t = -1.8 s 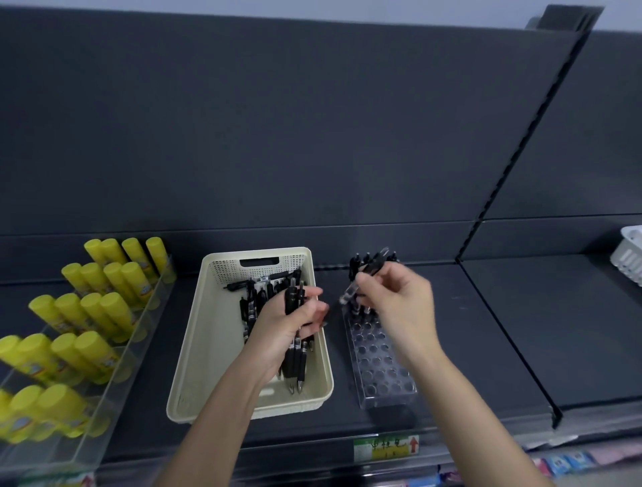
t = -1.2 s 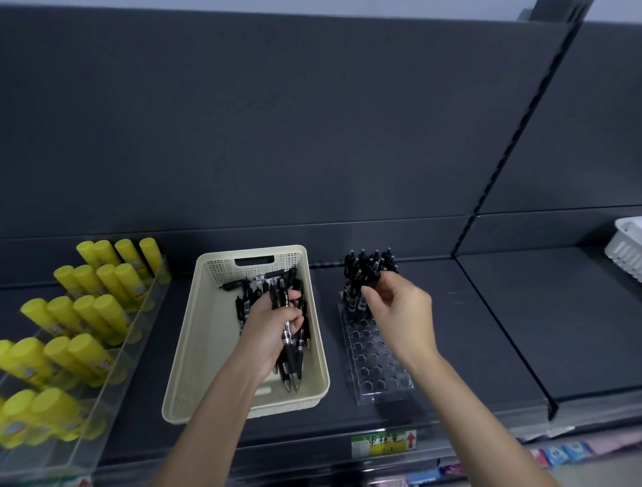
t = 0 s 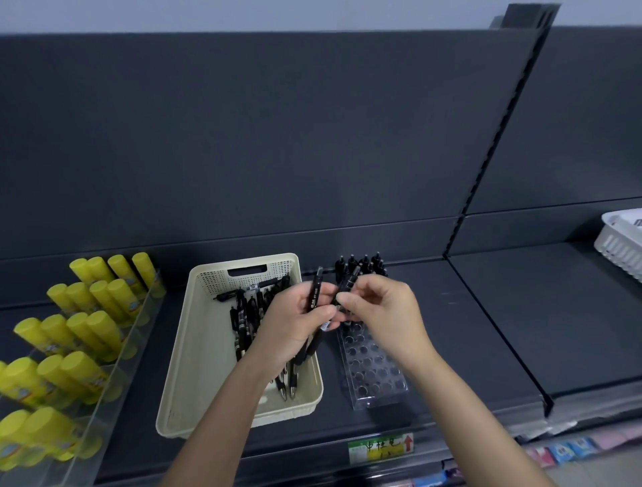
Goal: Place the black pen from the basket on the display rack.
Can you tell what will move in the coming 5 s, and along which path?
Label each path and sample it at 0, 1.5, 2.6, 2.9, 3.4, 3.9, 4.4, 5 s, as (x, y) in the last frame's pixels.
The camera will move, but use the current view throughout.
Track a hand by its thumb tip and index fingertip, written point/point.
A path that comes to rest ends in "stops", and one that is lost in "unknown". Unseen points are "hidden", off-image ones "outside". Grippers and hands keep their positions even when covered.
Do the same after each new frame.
black pen: hidden (348, 292) (378, 301) hidden hidden hidden hidden hidden
bunch of black pens: hidden hidden hidden hidden (260, 331) (259, 328) (248, 323) (265, 312)
left hand: (332, 309)/(337, 290) (348, 311)/(349, 292) (280, 333)/(259, 316) (280, 332)/(260, 317) (258, 305)/(243, 309) (277, 319)/(266, 315) (260, 287)/(255, 301) (308, 311)/(298, 284)
right hand: (339, 294)/(347, 305) (343, 290)/(357, 307) (383, 296)/(389, 312) (378, 302)/(385, 319) (302, 309)/(302, 311) (307, 307)/(300, 315) (307, 307)/(299, 310) (287, 283)/(296, 293)

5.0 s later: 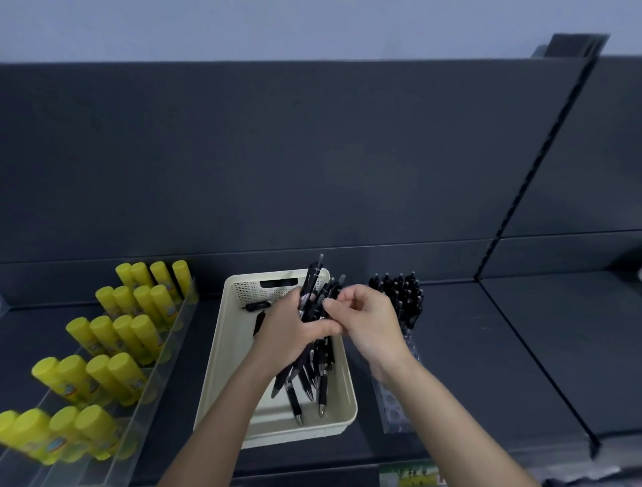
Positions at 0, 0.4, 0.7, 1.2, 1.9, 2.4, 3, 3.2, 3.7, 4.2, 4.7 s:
bunch of black pens: (304, 326) (312, 318) (315, 333) (309, 335) (316, 332) (319, 329) (324, 330) (326, 325) (336, 321) (326, 334) (324, 334)
black pen: (323, 301) (396, 288) (440, 296) (424, 316) (421, 321) (417, 321) hidden hidden hidden hidden hidden
black pen: hidden hidden hidden hidden hidden (318, 324) (325, 326) (332, 321) (356, 320) (408, 311) (387, 333)
left hand: (346, 327)/(335, 300) (334, 285)/(326, 304) (315, 283)/(314, 303) (300, 300)/(313, 310) (322, 310)/(327, 310) (328, 305)/(329, 307) (338, 304)/(340, 307) (340, 300)/(340, 303) (359, 300)/(362, 301) (338, 320)/(340, 310) (330, 317)/(340, 312)
right hand: (324, 298)/(334, 309) (397, 278)/(400, 279) (442, 289)/(440, 289) (425, 313)/(435, 328) (423, 324)/(424, 324) (417, 310)/(425, 292) (408, 302)/(409, 306) (417, 288)/(414, 293) (363, 290)/(368, 308) (408, 308)/(410, 307) (388, 331)/(391, 341)

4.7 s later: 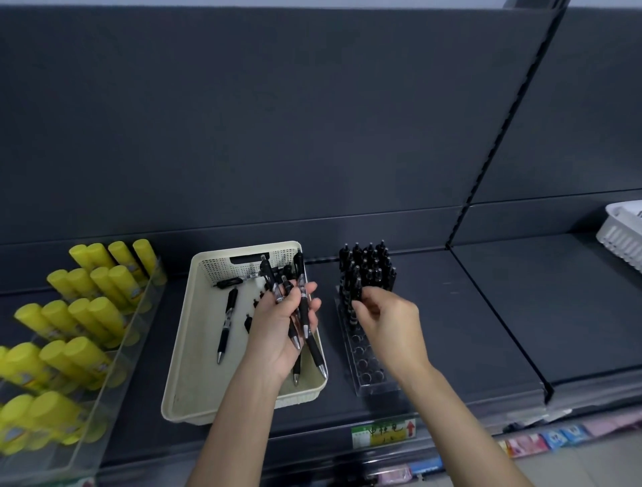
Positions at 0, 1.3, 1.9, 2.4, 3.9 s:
bunch of black pens: (294, 306) (324, 295) (309, 305) (312, 299) hidden
black pen: hidden (368, 285) (372, 301) (367, 304) hidden
left hand: (300, 289)/(310, 284) (342, 289)/(348, 276) (320, 298)/(323, 283) (323, 292)/(324, 284) (335, 293)/(339, 285)
right hand: (358, 300)/(361, 309) (374, 263)/(377, 281) (367, 301)/(383, 312) (365, 307)/(377, 310) (386, 292)/(382, 288)

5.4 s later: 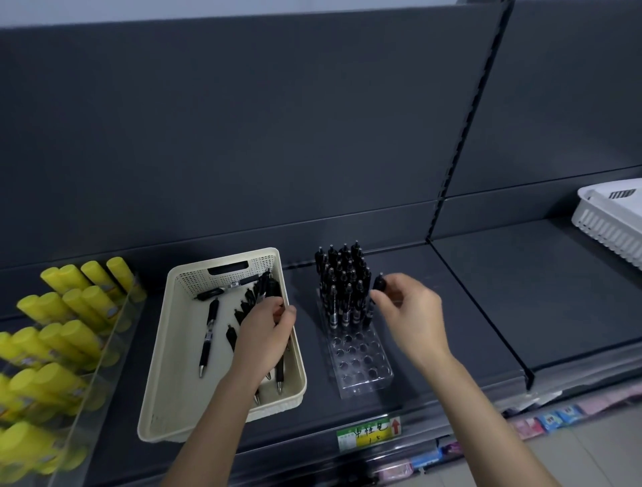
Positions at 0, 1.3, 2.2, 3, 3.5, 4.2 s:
bunch of black pens: hidden (257, 323) (257, 324) (248, 309) (252, 292) (254, 334)
black pen: hidden hidden hidden (267, 249) (351, 252) (346, 316)
left hand: (291, 305)/(291, 315) (235, 315)/(210, 311) (266, 316)/(267, 318) (270, 271)/(270, 269) (257, 256)/(256, 266) (256, 304)/(252, 313)
right hand: (374, 290)/(377, 293) (278, 301)/(271, 270) (288, 304)/(280, 302) (268, 241)/(266, 249) (351, 244)/(352, 249) (341, 316)/(350, 324)

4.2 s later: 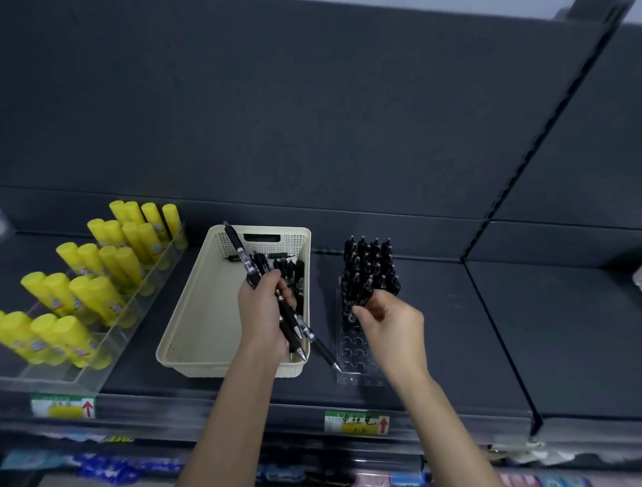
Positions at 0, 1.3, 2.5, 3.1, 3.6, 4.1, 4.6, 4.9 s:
bunch of black pens: (273, 299) (288, 307) (311, 308) (311, 307) (307, 307) (339, 306) (336, 330) (323, 329)
black pen: hidden hidden (335, 306) (407, 289) (382, 310) hidden hidden hidden
black pen: hidden hidden (315, 265) (317, 268) (311, 262) (360, 273) (405, 285) (421, 298)
left hand: (281, 273)/(276, 280) (304, 294)/(301, 292) (336, 299)/(336, 294) (339, 291)/(333, 299) (317, 275)/(329, 296) (366, 295)/(365, 313) (379, 307)/(375, 322) (343, 307)/(353, 307)
right hand: (356, 305)/(363, 315) (383, 308)/(380, 312) (369, 294)/(369, 308) (414, 279)/(408, 286) (383, 303)/(389, 322) (388, 280)/(387, 290) (416, 271)/(419, 284) (427, 291)/(425, 298)

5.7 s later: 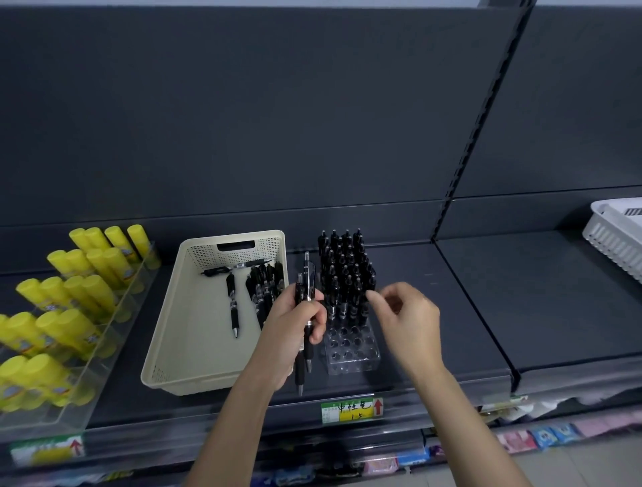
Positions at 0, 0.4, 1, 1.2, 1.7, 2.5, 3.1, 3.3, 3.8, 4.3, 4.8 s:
bunch of black pens: (303, 321) (323, 326) hidden hidden hidden hidden hidden hidden hidden hidden hidden
black pen: (307, 304) (344, 293) (348, 292) (344, 292) (336, 307) hidden hidden hidden hidden hidden hidden
black pen: hidden hidden (298, 317) (291, 304) (292, 302) (361, 289) (360, 291) (351, 307) hidden hidden hidden
left hand: (320, 301)/(323, 300) (346, 315)/(351, 313) (299, 287)/(311, 278) (301, 281)/(307, 259) (295, 273)/(313, 271) (298, 302)/(298, 293) (288, 305)/(284, 327) (287, 305)/(284, 326) (286, 311)/(288, 320) (246, 284)/(239, 292) (269, 289)/(260, 286)
right hand: (371, 290)/(379, 303) (347, 281)/(343, 289) (345, 282)/(352, 270) (340, 282)/(349, 274) (329, 299)/(339, 295) (366, 265)/(369, 267) (358, 280)/(363, 269) (346, 300)/(352, 285) (336, 281)/(333, 265) (279, 292)/(276, 282) (290, 288)/(282, 287)

